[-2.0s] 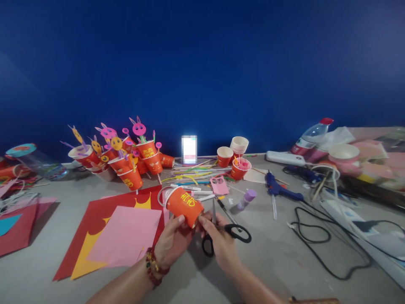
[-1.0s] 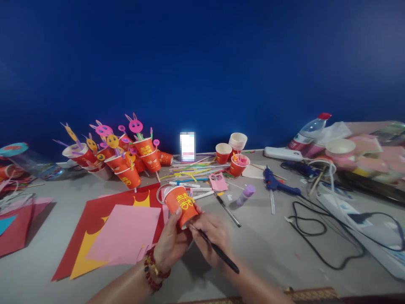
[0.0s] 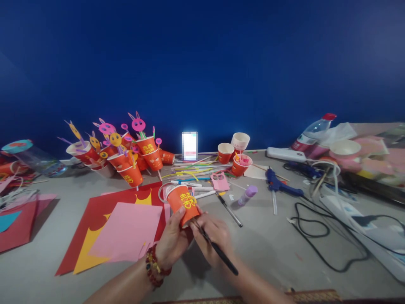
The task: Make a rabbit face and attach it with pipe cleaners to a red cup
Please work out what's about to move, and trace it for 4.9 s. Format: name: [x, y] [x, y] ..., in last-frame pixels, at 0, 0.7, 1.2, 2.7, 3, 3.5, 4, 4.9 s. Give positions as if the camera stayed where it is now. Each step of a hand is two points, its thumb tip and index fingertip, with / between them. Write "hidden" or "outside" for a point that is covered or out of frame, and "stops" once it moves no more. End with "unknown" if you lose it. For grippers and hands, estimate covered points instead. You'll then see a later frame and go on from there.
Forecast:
black-handled scissors: [211, 242] [208, 261] [212, 254] [210, 236] [212, 235] [214, 243] [220, 246] [211, 244]
left hand: [187, 206]/[196, 208] [190, 207]/[195, 211] [183, 202]/[197, 207] [179, 202]/[197, 202] [181, 202]/[196, 205] [188, 203]/[195, 207] [179, 199]/[191, 200] [183, 205]/[197, 205]
right hand: [195, 224]/[194, 234] [193, 225]/[191, 234] [194, 226]/[193, 236] [197, 213]/[186, 228] [195, 217]/[186, 234] [196, 226]/[194, 241] [199, 229]/[204, 252] [193, 224]/[192, 225]

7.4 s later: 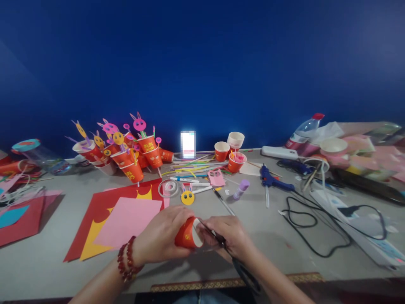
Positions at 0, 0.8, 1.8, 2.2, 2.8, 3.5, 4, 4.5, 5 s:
red paper cup: [189, 234] [190, 216] [181, 216] [179, 214] [169, 229] [176, 213] [174, 206] [172, 202] [172, 202]
black-handled scissors: hidden [216, 245] [233, 234] [217, 232] [224, 228] [220, 225] [224, 210] stops
left hand: [190, 248]/[195, 220] [190, 223]/[192, 204] [179, 196]/[187, 200] [184, 209]/[194, 212] [172, 241]/[165, 217] [179, 221]/[174, 207] [176, 216]/[169, 201] [152, 194]/[158, 188] [187, 164]/[186, 159]
right hand: [204, 228]/[204, 238] [198, 221]/[202, 229] [216, 224]/[215, 216] [189, 229]/[190, 203] [215, 226]/[210, 221] [229, 226]/[214, 214] [228, 223]/[212, 211] [213, 205]/[206, 205] [210, 206]/[204, 209]

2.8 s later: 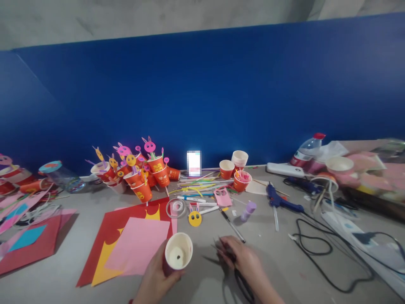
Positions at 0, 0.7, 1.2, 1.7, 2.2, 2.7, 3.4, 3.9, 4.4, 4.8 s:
red paper cup: [178, 253] [185, 236] [182, 228] [181, 224] stops
black-handled scissors: [233, 260] [229, 259] [229, 236] stops
white straw: hidden hidden hidden hidden hidden hidden [221, 240] [206, 243] [207, 241] [209, 242]
left hand: [180, 267]/[174, 239] [187, 244]/[182, 228] [184, 238]/[176, 222] [162, 216]/[167, 209] [193, 182]/[192, 177] [194, 182]/[193, 176] [200, 266]/[205, 273] [211, 236]/[210, 244] [212, 240]/[209, 254] [215, 244]/[212, 256]
right hand: [224, 251]/[218, 245] [238, 251]/[222, 237] [237, 247]/[219, 234] [221, 228]/[213, 228] [218, 229]/[212, 232] [218, 229]/[213, 234] [228, 225]/[219, 228] [211, 214]/[208, 226] [193, 190]/[194, 185] [203, 184]/[203, 179]

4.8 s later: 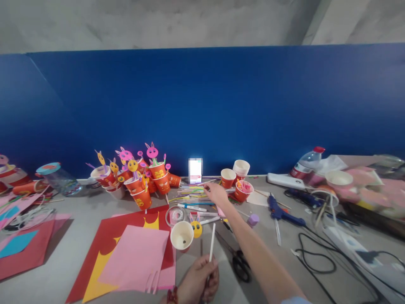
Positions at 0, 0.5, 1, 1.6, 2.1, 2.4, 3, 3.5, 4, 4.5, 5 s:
white straw: [211, 256] [211, 255] [212, 257] [199, 254] [175, 249] [181, 250] [192, 251] [195, 253] [192, 256] [182, 251] [168, 248]
bunch of yellow pipe cleaners: hidden hidden [206, 186] [219, 229] [232, 235] [226, 261] [212, 287] [207, 281] [205, 280] [197, 274] [185, 271]
left hand: [217, 258]/[213, 272] [218, 259]/[214, 272] [216, 259]/[215, 277] [211, 254]/[206, 248] [190, 244]/[189, 243] unknown

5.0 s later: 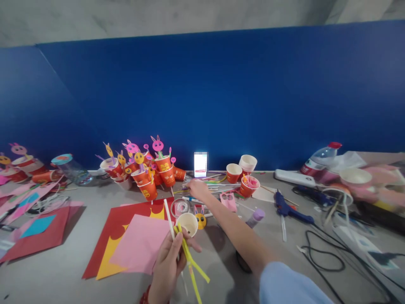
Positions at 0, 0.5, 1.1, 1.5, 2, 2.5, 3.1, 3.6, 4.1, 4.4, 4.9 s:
white straw: [173, 236] [178, 233] [191, 231] [198, 235] [197, 238] [190, 233] [182, 236] [184, 232] [187, 233] [190, 234] [190, 233]
bunch of yellow pipe cleaners: [190, 258] [193, 254] [207, 253] [215, 253] [214, 256] [208, 252] [204, 256] [204, 256] [207, 257] [209, 259] [208, 254]
yellow pipe cleaner: hidden hidden [224, 205] [228, 236] [226, 245] [215, 242] [200, 189] hidden hidden hidden hidden
left hand: [182, 231]/[187, 236] [188, 227]/[190, 232] [201, 225]/[203, 230] [208, 228]/[209, 236] [208, 230]/[208, 235] [201, 227]/[201, 234] [190, 232]/[195, 232] [192, 232]/[199, 231] [195, 232]/[202, 233] [198, 232]/[204, 232] [202, 227]/[203, 238]
right hand: [187, 191]/[188, 185] [187, 188]/[188, 184] [211, 207]/[214, 208] [215, 233]/[215, 234] [218, 241]/[209, 236] [221, 250]/[215, 245] [207, 193]/[205, 191] [214, 185]/[216, 180] [214, 182]/[216, 177] [212, 178]/[214, 173] [223, 243]/[222, 244]

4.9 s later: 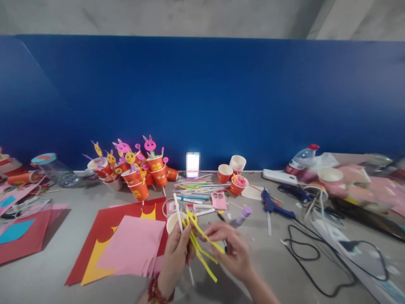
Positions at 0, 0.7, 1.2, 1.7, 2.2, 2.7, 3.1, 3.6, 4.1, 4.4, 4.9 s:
white straw: [182, 231] [189, 235] [191, 235] [174, 197] [197, 225] [199, 239] [200, 242] [201, 246] [203, 256] stops
bunch of yellow pipe cleaners: [198, 251] [206, 258] [207, 256] [220, 241] [216, 243] [214, 255] [214, 261] [214, 257] [209, 254] [208, 256] [206, 256]
yellow pipe cleaner: hidden hidden hidden [186, 207] [191, 189] stops
left hand: [193, 225]/[194, 235] [199, 226]/[201, 233] [201, 229]/[204, 232] [185, 191]/[189, 188] [209, 228]/[211, 228] [216, 243]/[209, 249] [217, 243]/[209, 254] [214, 239]/[213, 245] [202, 234]/[218, 266] [213, 239]/[218, 244] [209, 237]/[214, 254]
right hand: [212, 239]/[212, 240] [216, 263]/[210, 266] [208, 257]/[214, 268] [217, 245]/[221, 256] [211, 248]/[213, 259] [221, 238]/[220, 241] [213, 237]/[217, 245] [214, 235]/[218, 240] [209, 230]/[207, 233] stops

